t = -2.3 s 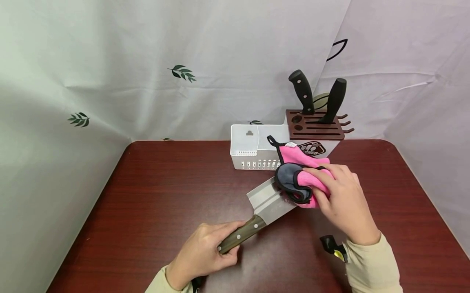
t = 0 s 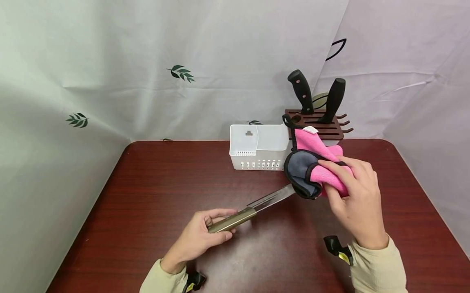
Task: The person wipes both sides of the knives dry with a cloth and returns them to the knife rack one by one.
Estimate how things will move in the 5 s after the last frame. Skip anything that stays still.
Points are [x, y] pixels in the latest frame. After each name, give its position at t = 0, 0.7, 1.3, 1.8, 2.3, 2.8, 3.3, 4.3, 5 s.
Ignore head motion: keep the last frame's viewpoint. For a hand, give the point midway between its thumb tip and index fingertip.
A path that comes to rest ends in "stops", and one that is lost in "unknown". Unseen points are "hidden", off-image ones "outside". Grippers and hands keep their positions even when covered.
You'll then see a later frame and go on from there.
cleaver with olive wooden handle: [256, 208] [254, 204] [236, 204] [286, 174] [227, 211] [242, 203] [253, 198] [250, 196] [243, 184]
pink and gray cloth: [311, 164] [309, 165] [267, 191] [248, 207] [255, 202] [272, 187] [291, 173] [294, 174] [290, 177]
left hand: [232, 228] [224, 217] [219, 212] [219, 211] [221, 212] [221, 214] [220, 213] [214, 209] [205, 204]
right hand: [326, 172] [321, 174] [277, 196] [255, 215] [263, 206] [279, 191] [297, 177] [303, 179] [299, 186]

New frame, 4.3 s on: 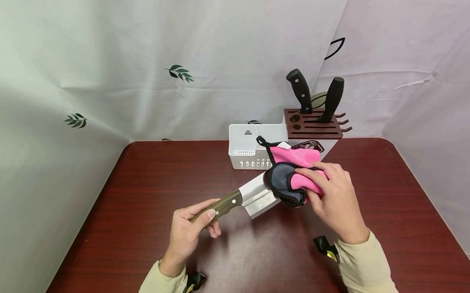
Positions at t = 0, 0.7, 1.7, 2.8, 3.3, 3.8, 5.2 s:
cleaver with olive wooden handle: [249, 195] [242, 184] [240, 188] [242, 196] [251, 191] [245, 186] [260, 132]
pink and gray cloth: [293, 173] [289, 177] [262, 204] [270, 192] [295, 179] [307, 173] [330, 174]
left hand: [213, 209] [205, 204] [211, 206] [218, 212] [213, 212] [204, 207] [215, 138]
right hand: [302, 178] [298, 185] [268, 211] [273, 189] [298, 177] [317, 170] [341, 173]

